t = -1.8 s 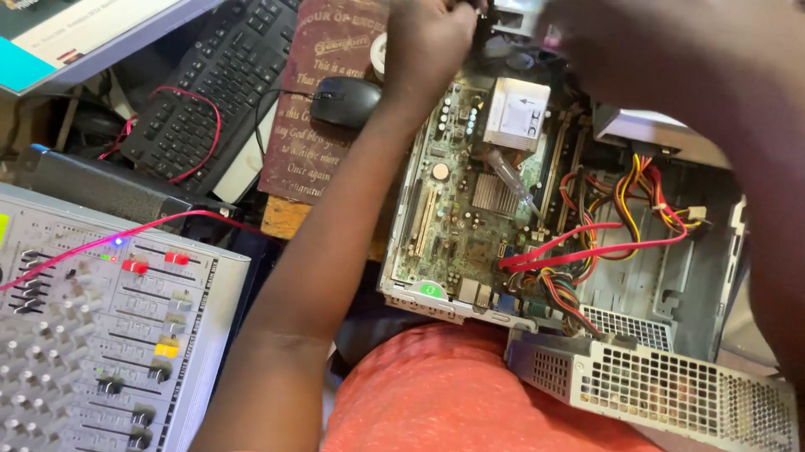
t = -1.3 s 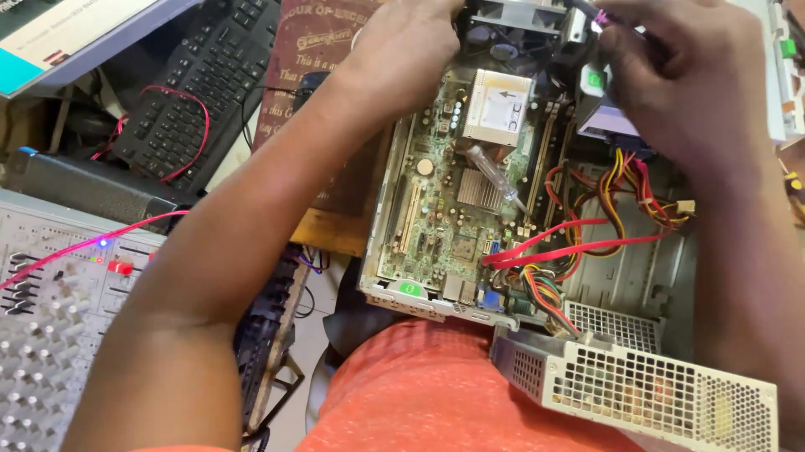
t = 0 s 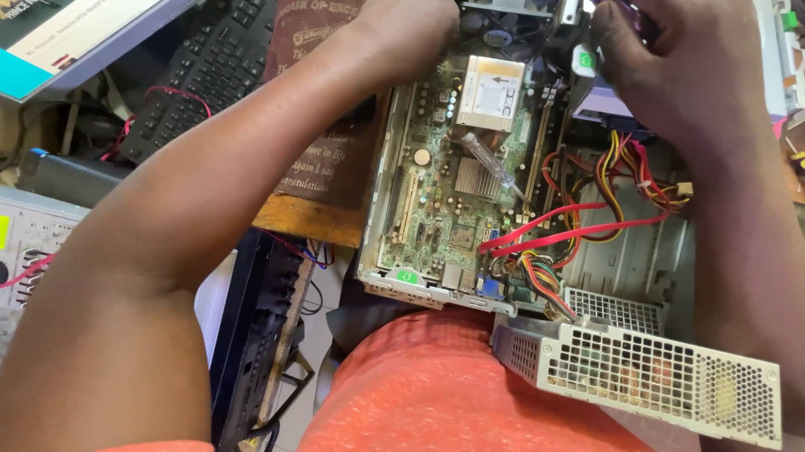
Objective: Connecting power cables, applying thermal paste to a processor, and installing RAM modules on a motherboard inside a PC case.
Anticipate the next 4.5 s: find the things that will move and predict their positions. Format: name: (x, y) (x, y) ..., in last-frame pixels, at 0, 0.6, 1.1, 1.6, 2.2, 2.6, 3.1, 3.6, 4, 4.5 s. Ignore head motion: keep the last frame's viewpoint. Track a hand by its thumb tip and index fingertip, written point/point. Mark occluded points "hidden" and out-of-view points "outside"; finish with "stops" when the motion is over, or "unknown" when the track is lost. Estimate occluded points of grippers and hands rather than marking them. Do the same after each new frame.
clear-handled tester screwdriver: (491, 163) (491, 163) (491, 163) (491, 163) (485, 162) (481, 160) (482, 175) (503, 155) (529, 127) (536, 127)
black and pink toothbrush: (631, 15) (632, 15) outside (662, 104) (725, 224) hidden hidden hidden hidden hidden
left hand: (423, 42)/(431, 55) (430, 40)/(434, 46) (424, 49)/(432, 68) (431, 60)/(432, 63) (480, 167)/(493, 179) (480, 176)/(484, 171) (485, 196)/(473, 190) (536, 174)/(555, 160) (564, 146)/(575, 152) (555, 135)/(571, 137)
right hand: (609, 9)/(648, 48) (610, 11)/(654, 48) (609, 15)/outside unknown

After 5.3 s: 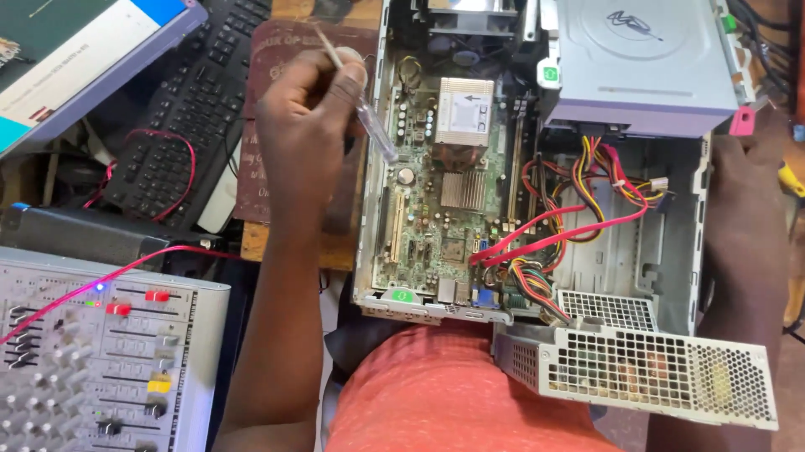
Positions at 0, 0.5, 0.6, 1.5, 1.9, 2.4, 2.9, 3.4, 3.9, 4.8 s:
clear-handled tester screwdriver: (360, 103) (380, 76) (368, 65) hidden hidden hidden hidden hidden hidden hidden
black and pink toothbrush: hidden hidden hidden hidden hidden hidden hidden outside outside (580, 41)
green RAM module: hidden hidden hidden (726, 155) (653, 159) (572, 131) (538, 130) outside outside outside
left hand: (353, 69)/(363, 71) (376, 50)/(385, 41) (360, 34)/(370, 28) (380, 86)/(384, 89) (676, 194)/(652, 168) (584, 127)/(585, 138) (566, 59)/(619, 142) outside outside outside
right hand: (685, 167)/(690, 144) (672, 203)/(678, 188) (671, 205)/(677, 186) (744, 212)/(747, 153) (680, 221)/(707, 171) (685, 200)/(677, 174) (696, 172)/(712, 144) outside outside (587, 24)/(594, 29)

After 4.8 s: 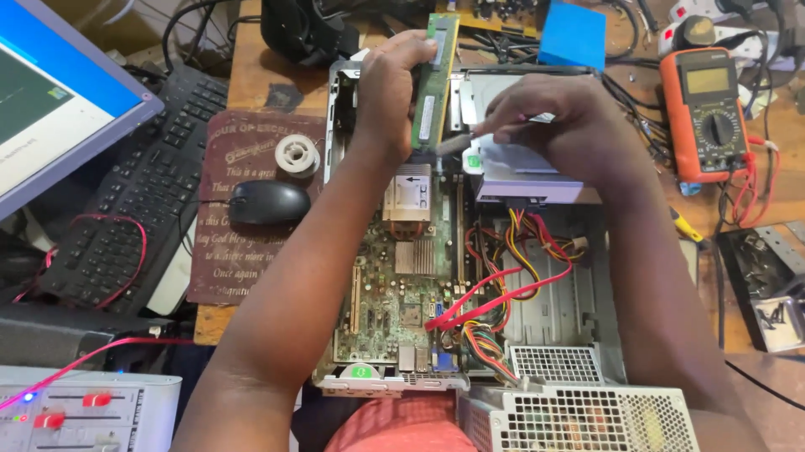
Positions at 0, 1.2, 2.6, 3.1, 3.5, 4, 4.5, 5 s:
black and pink toothbrush: (491, 132) (551, 54) (557, 67) (565, 62) (572, 60) (577, 59) (548, 80) (551, 34)
green RAM module: (434, 85) (453, 99) (521, 94) (482, 44) (485, 40) (477, 45) (470, 33) (470, 34)
left hand: (436, 46)/(447, 50) (461, 67)/(462, 78) (521, 97)/(521, 87) (476, 38)/(479, 42) (458, 27)/(472, 35) (486, 59)/(487, 27) (456, 53)/(466, 16) (463, 41)/(476, 5)
right hand: (494, 119)/(499, 124) (544, 64)/(541, 56) (522, 68)/(524, 70) (526, 61)/(525, 55) (528, 58)/(526, 38) (522, 67)/(535, 48) (532, 80)/(558, 27) (547, 48)/(558, 31)

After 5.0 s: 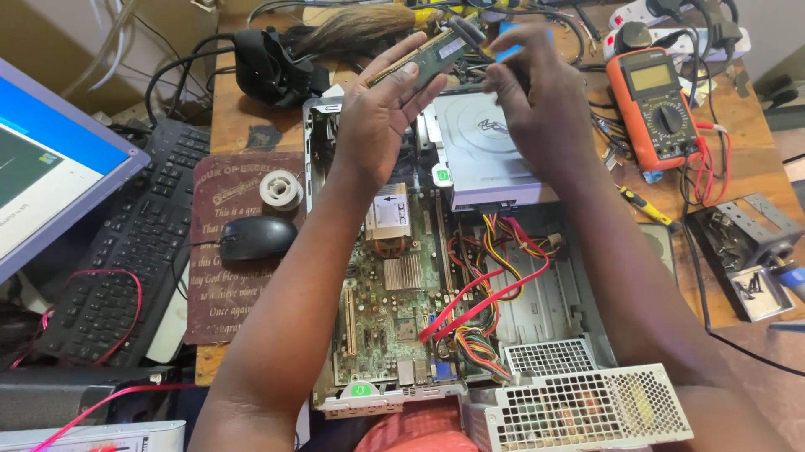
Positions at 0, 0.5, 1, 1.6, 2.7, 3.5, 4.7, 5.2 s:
black and pink toothbrush: (491, 55) (493, 51) (481, 71) (470, 80) (478, 86) (469, 98) (481, 81) (449, 110)
green RAM module: (421, 63) (439, 63) (433, 64) (438, 65) (451, 75) (391, 79) (410, 129) (404, 129)
left hand: (415, 70)/(423, 38) (424, 73)/(437, 48) (418, 74)/(434, 51) (430, 106)/(439, 51) (440, 110)/(450, 59) (394, 85)/(393, 52) (418, 106)/(448, 96) (422, 92)/(438, 104)
right hand: (489, 68)/(496, 52) (496, 57)/(502, 65) (487, 66)/(491, 74) (472, 80)/(475, 84) (472, 80)/(480, 91) (462, 95)/(465, 96) (474, 78)/(480, 90) (448, 111)/(460, 120)

